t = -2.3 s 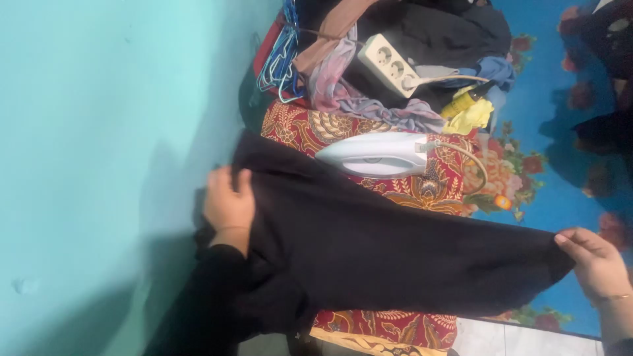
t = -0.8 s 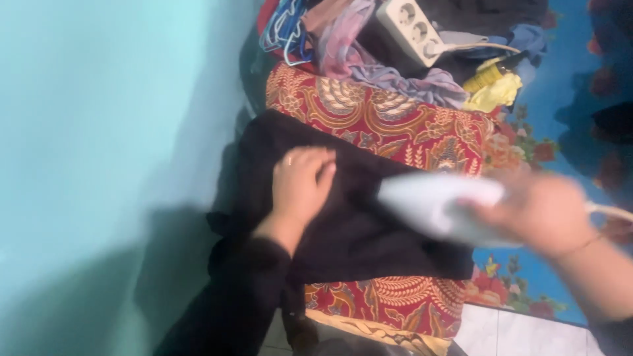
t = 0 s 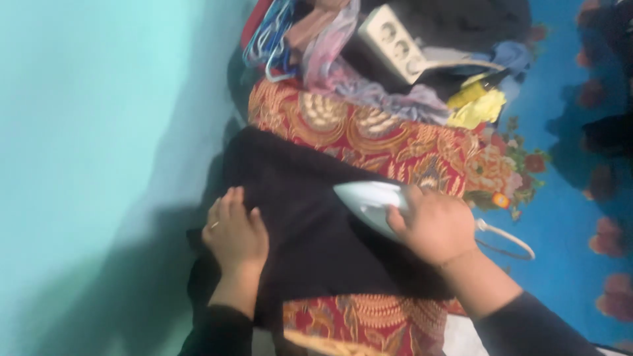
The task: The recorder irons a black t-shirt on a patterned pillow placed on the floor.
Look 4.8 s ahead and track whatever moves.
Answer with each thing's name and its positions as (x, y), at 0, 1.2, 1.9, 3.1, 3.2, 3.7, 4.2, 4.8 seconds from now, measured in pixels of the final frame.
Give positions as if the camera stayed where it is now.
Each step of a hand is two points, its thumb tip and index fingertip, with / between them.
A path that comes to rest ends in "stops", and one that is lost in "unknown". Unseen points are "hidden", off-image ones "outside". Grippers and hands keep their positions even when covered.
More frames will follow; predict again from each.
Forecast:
white electric iron: (386, 210) (362, 192) (344, 177) (336, 204) (346, 217) (349, 233) (341, 259) (342, 270)
left hand: (257, 209)/(241, 189) (254, 219)/(229, 196) stops
right hand: (392, 203)/(413, 195) (348, 187)/(370, 169) (334, 175)/(358, 159) (327, 203)/(350, 188) (340, 217)/(361, 200) (340, 235)/(359, 215) (332, 266)/(347, 241) (334, 281)/(346, 253)

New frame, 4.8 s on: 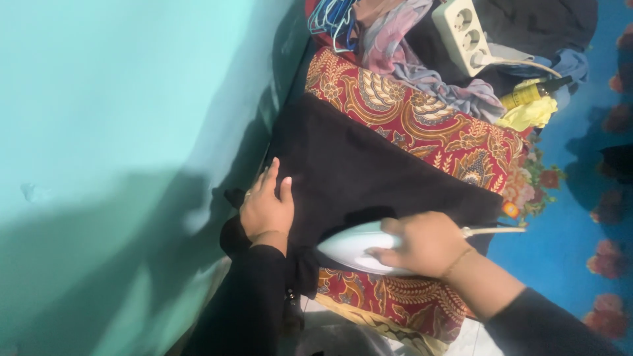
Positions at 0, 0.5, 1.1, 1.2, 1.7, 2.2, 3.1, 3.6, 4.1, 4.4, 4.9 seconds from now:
white electric iron: (374, 249) (413, 254) (403, 171) (392, 185) (384, 180) (363, 150) (417, 180) (415, 181) (390, 181) (378, 185) (373, 209)
right hand: (372, 256)/(384, 233) (414, 271)/(423, 246) (403, 168)/(425, 156) (394, 185)/(413, 166) (382, 180)/(409, 169) (360, 152)/(386, 147) (415, 176)/(438, 162) (412, 176)/(433, 157) (391, 179)/(412, 166) (379, 180)/(401, 169) (370, 205)/(389, 190)

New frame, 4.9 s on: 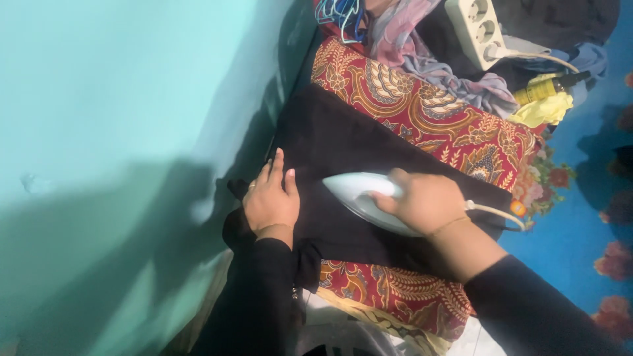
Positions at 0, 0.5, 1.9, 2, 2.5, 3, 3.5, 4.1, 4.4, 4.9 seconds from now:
white electric iron: (376, 201) (364, 236) (451, 120) (463, 118) (492, 133) stops
black t-shirt: (341, 163) (341, 163) (422, 189) (426, 196) (558, 228) (428, 217) (435, 221) (420, 223) (443, 203) (372, 190)
left hand: (290, 171)/(278, 149) (291, 170)/(279, 148) (379, 141)/(374, 101) (368, 144)/(358, 108) (236, 147)/(228, 154) (318, 133)/(298, 94) (268, 232)/(265, 224) (328, 130)/(330, 107) (324, 125)/(307, 79) (311, 223)/(281, 180)
right hand: (373, 197)/(393, 182) (362, 242)/(374, 215) (449, 119)/(484, 96) (457, 113)/(493, 100) (473, 243)/(477, 224) (528, 236)/(528, 236) (556, 213)/(550, 221) (518, 211)/(521, 205) (529, 200)/(546, 189) (473, 234)/(491, 192)

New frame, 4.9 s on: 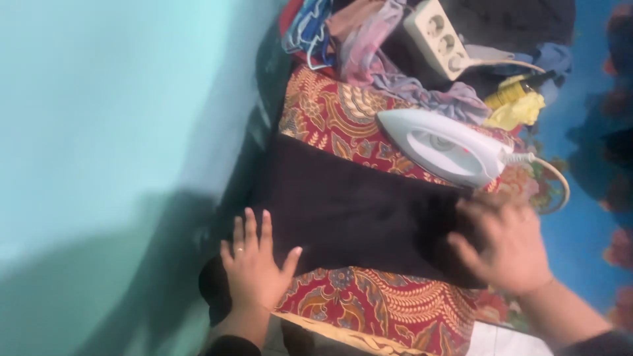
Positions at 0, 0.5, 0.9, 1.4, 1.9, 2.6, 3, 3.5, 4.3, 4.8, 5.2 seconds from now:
white electric iron: (445, 146) (414, 139) (389, 184) (366, 214) (353, 245) (394, 244) (359, 251) (366, 221) (391, 189) (380, 183) (353, 171)
left hand: (297, 246)/(264, 208) (284, 236)/(249, 207) (287, 235)/(249, 205) (286, 236)/(249, 207) (275, 229)/(247, 204) (272, 227)/(250, 196) (264, 226)/(247, 198) stops
right hand: (449, 238)/(458, 198) (409, 136)/(429, 111) (386, 183)/(409, 173) (368, 216)/(380, 192) (351, 251)/(362, 230) (392, 252)/(396, 225) (357, 265)/(364, 238) (363, 224)/(382, 210) (384, 186)/(402, 170) (371, 179)/(393, 166) (347, 166)/(367, 150)

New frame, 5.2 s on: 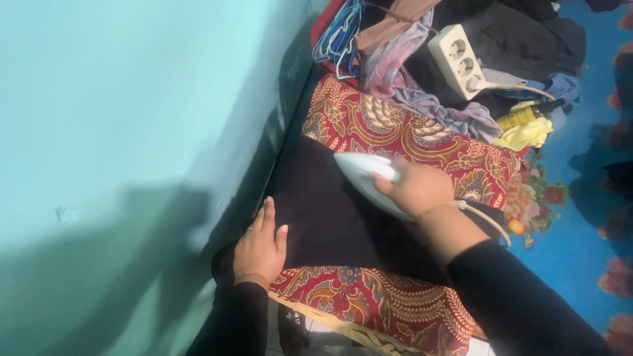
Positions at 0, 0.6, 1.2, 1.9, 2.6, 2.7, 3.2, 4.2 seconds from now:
white electric iron: (376, 183) (386, 194) (383, 223) (365, 232) (432, 187) (433, 153) (457, 161) (457, 161)
black t-shirt: (346, 222) (346, 222) (346, 222) (346, 222) (346, 222) (346, 222) (411, 236) (398, 217)
left hand: (283, 228)/(268, 199) (282, 228)/(267, 199) (285, 228)/(270, 199) (285, 226)/(271, 197) (285, 226)/(270, 197) (284, 226)/(268, 196) (349, 194)/(349, 171) (276, 170)/(260, 140)
right hand: (373, 178)/(392, 164) (385, 189)/(403, 174) (377, 220)/(394, 206) (363, 234)/(378, 218) (429, 193)/(448, 173) (431, 158)/(453, 142) (523, 243)/(523, 240) (509, 239)/(516, 236)

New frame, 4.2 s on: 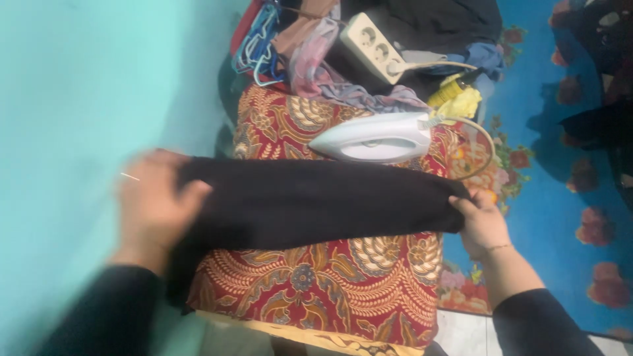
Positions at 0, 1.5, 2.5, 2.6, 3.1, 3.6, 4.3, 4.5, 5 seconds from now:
white electric iron: (376, 137) (360, 133) (373, 197) (372, 191) (333, 199) (308, 233) (347, 242) (413, 230) (404, 192)
black t-shirt: (316, 201) (311, 221) stops
left hand: (206, 185)/(183, 161) (266, 239)/(243, 210) (267, 234)/(241, 205) (269, 232)/(239, 204) (274, 234)/(237, 205) (243, 229)/(225, 206) (266, 228)/(235, 205) stops
right hand: (455, 198)/(462, 193) (360, 147)/(378, 119) (377, 203)/(393, 182) (372, 190)/(396, 175) (337, 200)/(359, 185) (309, 240)/(330, 217) (348, 247)/(369, 227) (415, 229)/(437, 212) (410, 188)/(435, 173)

